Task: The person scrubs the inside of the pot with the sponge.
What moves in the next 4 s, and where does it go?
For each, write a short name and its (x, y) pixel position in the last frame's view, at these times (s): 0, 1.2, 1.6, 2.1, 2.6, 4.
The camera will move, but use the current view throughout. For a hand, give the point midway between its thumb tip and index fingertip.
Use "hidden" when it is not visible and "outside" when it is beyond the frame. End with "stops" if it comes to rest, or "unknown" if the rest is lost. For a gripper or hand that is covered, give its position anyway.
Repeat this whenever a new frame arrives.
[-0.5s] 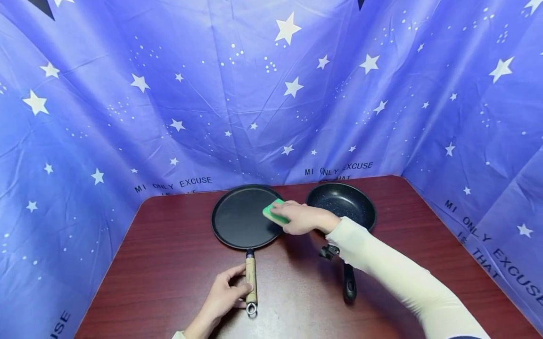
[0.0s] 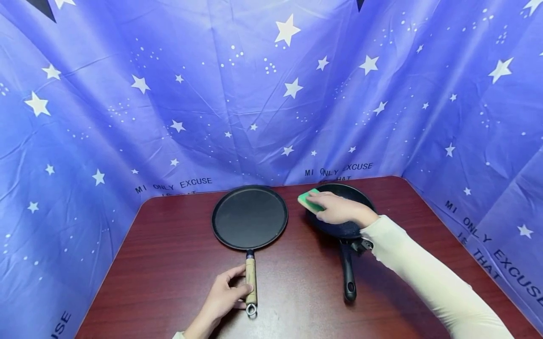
green and yellow sponge: (311, 202) (353, 221) (352, 225) (353, 226) (353, 226) (347, 230)
left hand: (253, 279) (254, 278) (254, 275) (310, 269) (343, 266) (357, 266)
right hand: (314, 205) (362, 223) (361, 227) (362, 229) (363, 230) (358, 234)

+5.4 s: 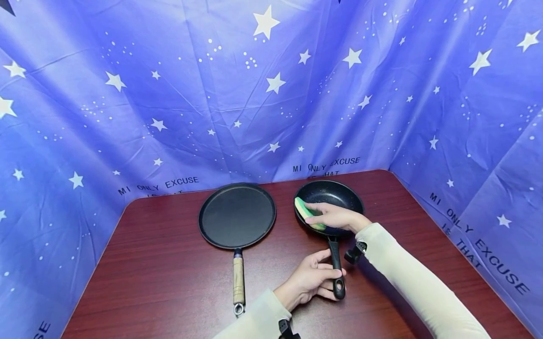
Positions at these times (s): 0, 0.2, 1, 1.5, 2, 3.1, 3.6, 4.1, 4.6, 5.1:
green and yellow sponge: (309, 214) (307, 211) (308, 201) (313, 196) (318, 193) (341, 192) (347, 198) (348, 213) (346, 222) (340, 228)
right hand: (308, 212) (307, 209) (310, 205) (319, 205) (327, 204) (345, 205) (356, 214) (355, 223) (350, 227) (348, 231)

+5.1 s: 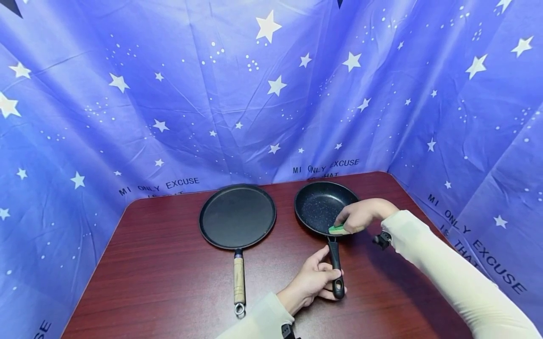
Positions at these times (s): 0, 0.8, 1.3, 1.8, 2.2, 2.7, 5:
green and yellow sponge: (339, 229) (320, 225) (312, 220) (310, 209) (312, 196) (320, 193) (346, 219)
right hand: (347, 231) (324, 228) (314, 220) (313, 212) (318, 208) (327, 207) (358, 228)

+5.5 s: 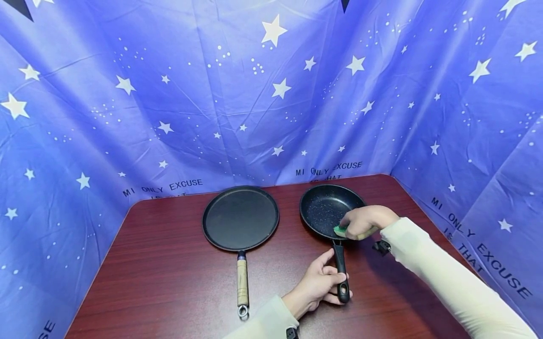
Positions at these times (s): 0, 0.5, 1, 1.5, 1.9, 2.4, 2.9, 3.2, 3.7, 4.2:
green and yellow sponge: (343, 231) (334, 232) (322, 226) (319, 216) (322, 208) (327, 204) (338, 204) (342, 208) (342, 220) (333, 226)
right hand: (350, 233) (340, 233) (328, 229) (323, 221) (327, 215) (332, 212) (342, 214) (344, 217) (348, 231) (336, 234)

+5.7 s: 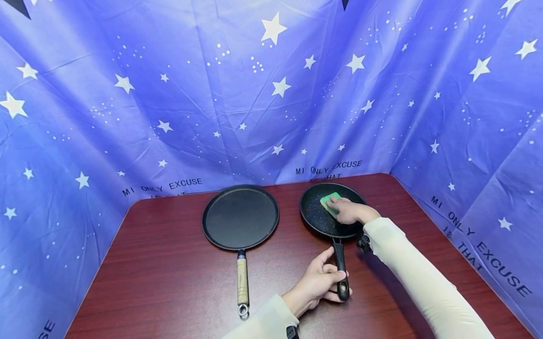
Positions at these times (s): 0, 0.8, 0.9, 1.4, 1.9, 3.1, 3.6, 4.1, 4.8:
green and yellow sponge: (332, 204) (341, 209) (341, 211) (336, 222) (325, 225) (335, 213) (332, 228) (308, 230) (290, 260)
left hand: (344, 262) (346, 264) (346, 263) (346, 264) (346, 264) (346, 264) (347, 265) (349, 267) (357, 292)
right hand: (338, 210) (343, 215) (342, 217) (343, 233) (329, 229) (339, 219) (338, 232) (309, 234) (298, 280)

